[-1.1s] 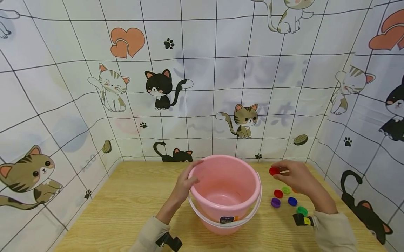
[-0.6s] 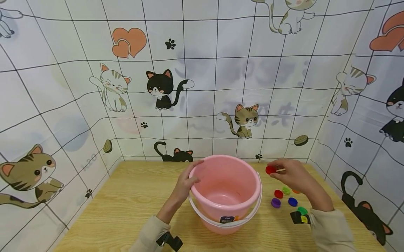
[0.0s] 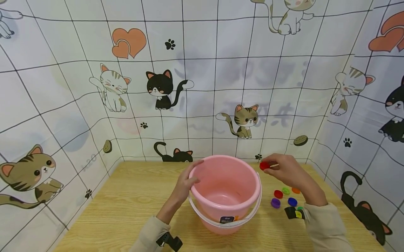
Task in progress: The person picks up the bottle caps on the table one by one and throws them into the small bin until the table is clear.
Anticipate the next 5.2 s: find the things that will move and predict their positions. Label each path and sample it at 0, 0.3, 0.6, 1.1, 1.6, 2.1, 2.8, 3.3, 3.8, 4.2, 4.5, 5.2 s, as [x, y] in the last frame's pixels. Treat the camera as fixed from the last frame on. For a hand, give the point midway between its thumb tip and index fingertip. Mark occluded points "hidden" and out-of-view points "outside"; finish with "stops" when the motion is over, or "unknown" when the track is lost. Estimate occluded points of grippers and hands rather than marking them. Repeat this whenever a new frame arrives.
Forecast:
red bottle cap: [264, 166] [263, 162] [258, 159] [248, 155] [243, 153] [236, 152] [230, 151] [227, 152] stops
right hand: [265, 167] [264, 164] [260, 161] [250, 157] [244, 155] [237, 154] [231, 153] stops

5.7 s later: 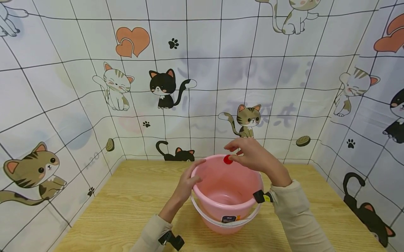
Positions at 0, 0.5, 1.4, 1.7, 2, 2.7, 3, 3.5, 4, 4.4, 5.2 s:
red bottle cap: [228, 160] [230, 204] stops
right hand: [230, 154] [230, 154] [234, 155] [241, 154] [254, 157] [273, 169] [278, 175] [279, 188] [280, 195] [281, 198] [279, 200]

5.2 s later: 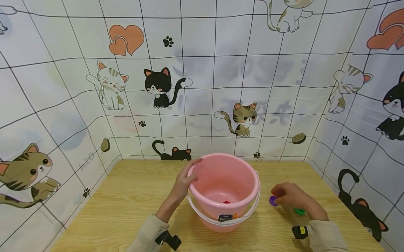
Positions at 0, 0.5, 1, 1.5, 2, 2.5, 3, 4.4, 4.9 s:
purple bottle cap: [273, 200] [273, 200] [273, 200] [273, 199] [272, 199] [272, 199] [272, 197] [271, 191] [272, 191]

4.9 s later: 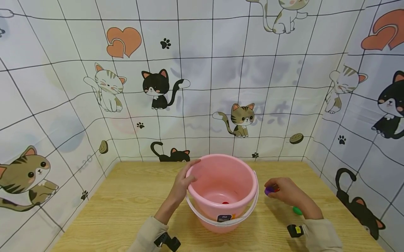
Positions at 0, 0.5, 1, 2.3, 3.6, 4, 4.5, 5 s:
purple bottle cap: [270, 190] [269, 189] [269, 187] [268, 184] [268, 181] [268, 180] [267, 176] [265, 169]
right hand: [269, 193] [268, 191] [268, 190] [268, 186] [268, 183] [267, 181] [267, 177] [265, 170]

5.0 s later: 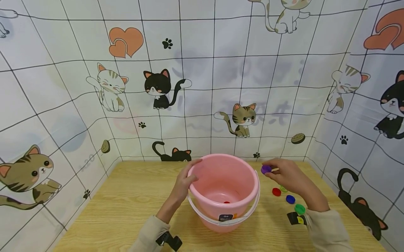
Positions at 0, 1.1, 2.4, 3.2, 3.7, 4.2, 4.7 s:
purple bottle cap: [266, 169] [258, 155] [231, 148] [224, 150] stops
right hand: [266, 170] [258, 156] [231, 150] [225, 152] stops

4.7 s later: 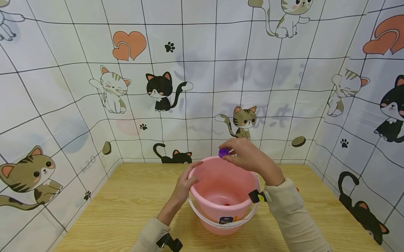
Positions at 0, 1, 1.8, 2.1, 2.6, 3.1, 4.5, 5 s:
purple bottle cap: [223, 153] [224, 152] [224, 154] [221, 201] stops
right hand: [224, 154] [225, 154] [224, 154] [224, 155] [224, 155] [228, 155] [267, 172] [280, 182]

